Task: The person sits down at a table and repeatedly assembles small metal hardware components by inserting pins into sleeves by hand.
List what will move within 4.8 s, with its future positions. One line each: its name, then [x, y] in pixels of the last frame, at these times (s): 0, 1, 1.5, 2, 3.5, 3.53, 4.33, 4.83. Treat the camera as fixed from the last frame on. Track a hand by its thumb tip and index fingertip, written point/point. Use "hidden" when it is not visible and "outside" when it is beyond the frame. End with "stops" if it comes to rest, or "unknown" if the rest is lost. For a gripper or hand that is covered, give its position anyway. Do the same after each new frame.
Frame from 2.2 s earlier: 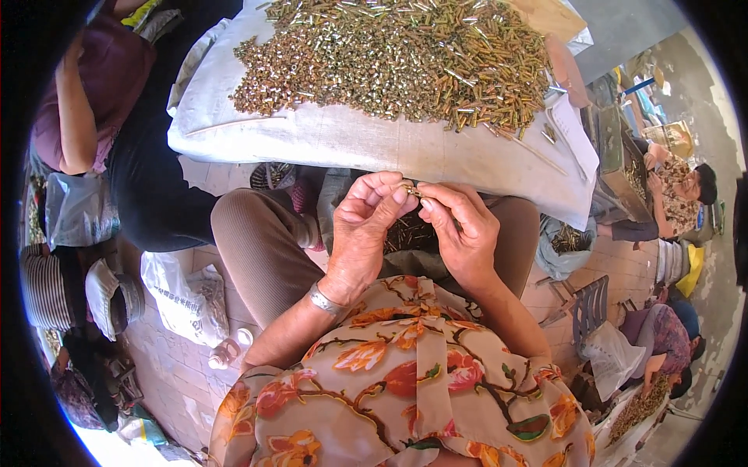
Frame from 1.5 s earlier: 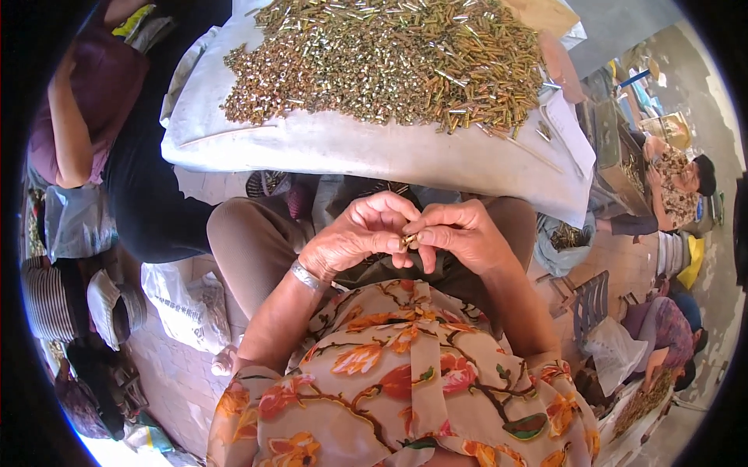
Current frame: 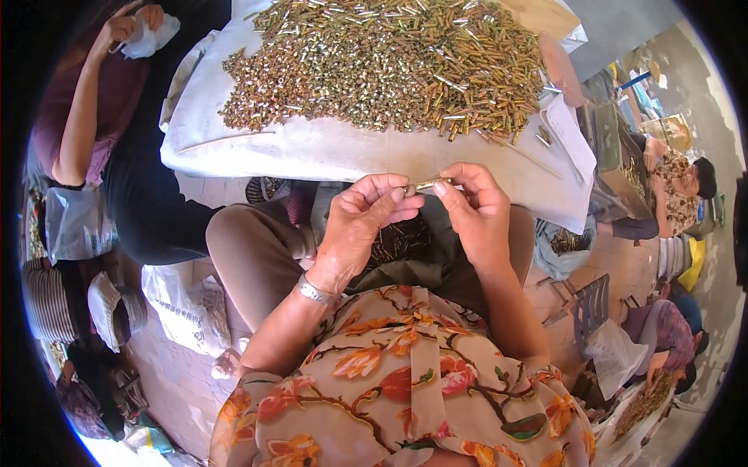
brass-colored metal sleeve: [430, 184] [417, 238] [421, 215] [407, 222] hidden hidden hidden hidden
small metal plug: [409, 189] [408, 243] [411, 217] hidden hidden hidden hidden hidden
brass-colored metal sleeve: hidden hidden hidden hidden [417, 192] [416, 191] [422, 233] hidden
small metal plug: hidden hidden hidden hidden [403, 194] [403, 194] [413, 238] hidden
left hand: [397, 191]/[405, 183] [405, 238]/[416, 226] [402, 216]/[410, 211] [393, 215]/[405, 206] [393, 195]/[401, 188] [392, 196]/[401, 188] [407, 238]/[414, 225] [386, 149]/[384, 141]
right hand: [441, 184]/[445, 173] [434, 228]/[421, 224] [438, 213]/[428, 209] [427, 212]/[413, 216] [431, 188]/[432, 176] [431, 191]/[433, 180] [435, 219]/[423, 215] [448, 151]/[445, 149]

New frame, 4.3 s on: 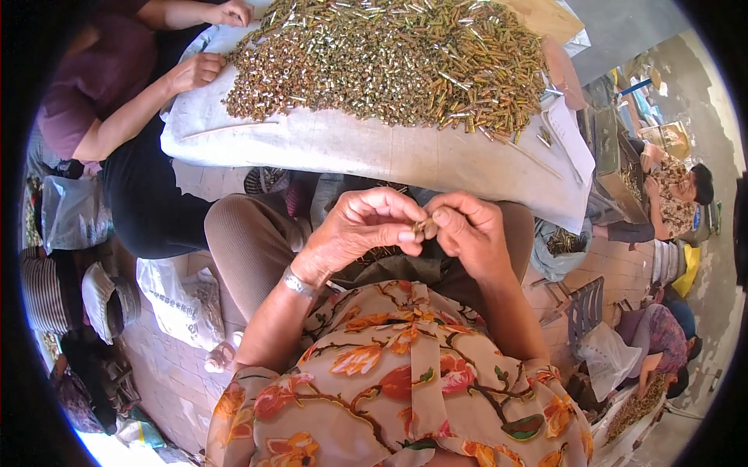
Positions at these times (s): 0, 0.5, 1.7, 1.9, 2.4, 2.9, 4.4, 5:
brass-colored metal sleeve: hidden hidden [430, 184] [420, 193] [420, 197] [419, 237] hidden hidden
small metal plug: hidden hidden [406, 176] [408, 190] [411, 196] [409, 243] hidden hidden
brass-colored metal sleeve: hidden hidden hidden hidden hidden hidden [440, 158] [417, 198]
small metal plug: hidden hidden hidden hidden hidden hidden [403, 166] [403, 195]
left hand: [409, 230]/[417, 218] [388, 144]/[387, 135] [400, 177]/[405, 169] [397, 192]/[405, 182] [402, 202]/[407, 191] [405, 244]/[412, 231] [397, 168]/[404, 159] [399, 204]/[399, 186]
right hand: [438, 213]/[426, 208] [451, 147]/[447, 145] [440, 190]/[435, 178] [433, 200]/[429, 186] [431, 202]/[428, 189] [433, 231]/[421, 227] [451, 165]/[447, 158] [432, 206]/[428, 192]

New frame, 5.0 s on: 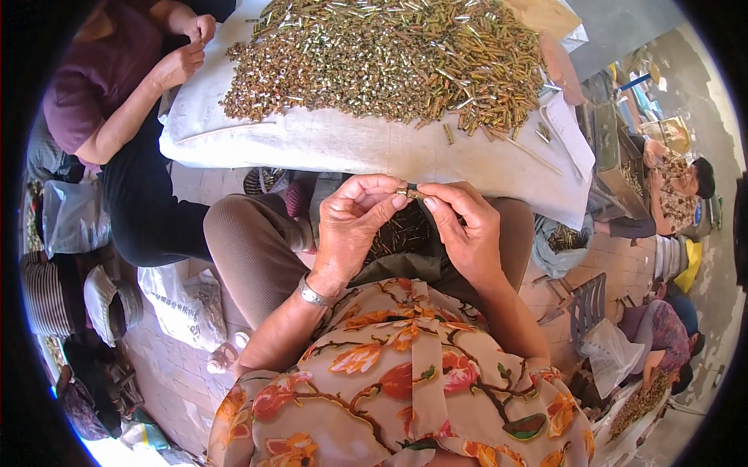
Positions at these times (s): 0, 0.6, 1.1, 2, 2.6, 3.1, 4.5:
brass-colored metal sleeve: [416, 194] [418, 234] hidden hidden hidden hidden hidden
small metal plug: [402, 191] [411, 238] hidden hidden hidden hidden hidden
brass-colored metal sleeve: [449, 134] [449, 134] [449, 134] [424, 182] [419, 193] [424, 218] [425, 189]
small metal plug: hidden hidden hidden [405, 182] [407, 193] [416, 221] [416, 189]
left hand: [398, 200]/[397, 182] [405, 237]/[411, 221] [406, 142]/[402, 134] [398, 186]/[405, 176] [398, 203]/[403, 187] [408, 221]/[416, 208] [403, 185]/[416, 183]
right hand: [431, 202]/[427, 188] [434, 221]/[422, 222] [431, 173]/[430, 165] [439, 189]/[437, 175] [433, 201]/[431, 189] [438, 212]/[428, 205] [443, 190]/[429, 186]

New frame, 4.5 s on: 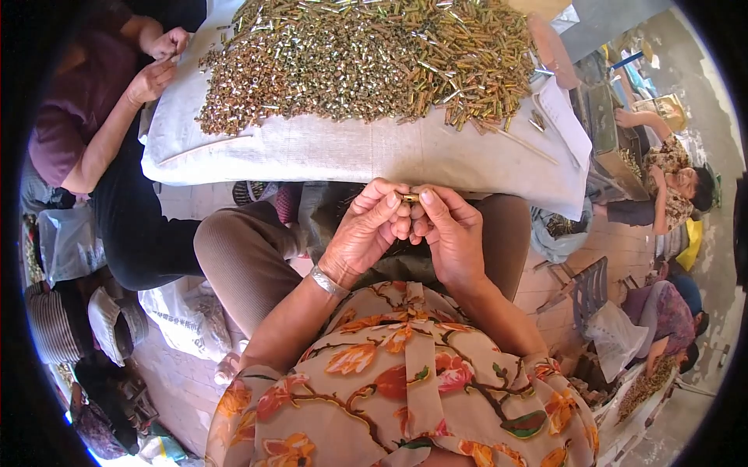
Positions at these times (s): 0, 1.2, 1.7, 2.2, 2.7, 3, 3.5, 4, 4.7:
brass-colored metal sleeve: hidden hidden hidden [414, 195] [405, 204] [406, 212] hidden hidden hidden
small metal plug: hidden hidden hidden [395, 193] [393, 202] [394, 212] hidden hidden hidden
left hand: [388, 194]/[402, 190] [406, 151]/[401, 139] [391, 129]/[390, 121] [382, 197]/[385, 185] [389, 209]/[382, 192] [386, 218]/[389, 200] [399, 191]/[404, 179] [402, 121]/[405, 116] [379, 189]/[389, 178]
right hand: [431, 197]/[416, 192] [479, 141]/[465, 144] [449, 131]/[461, 131] [427, 203]/[422, 188] [422, 213]/[417, 196] [421, 220]/[413, 201] [443, 192]/[424, 201] [433, 118]/[427, 107] [429, 195]/[415, 189]

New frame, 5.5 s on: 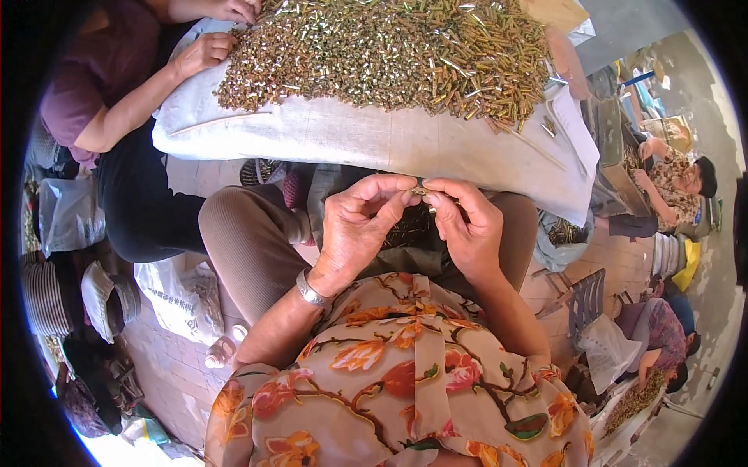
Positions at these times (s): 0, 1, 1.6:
left hand: [404, 196]/[411, 183] [425, 135]/[421, 124] [406, 138]/[409, 134]
right hand: [432, 199]/[431, 186] [459, 130]/[449, 135] [453, 135]/[454, 129]

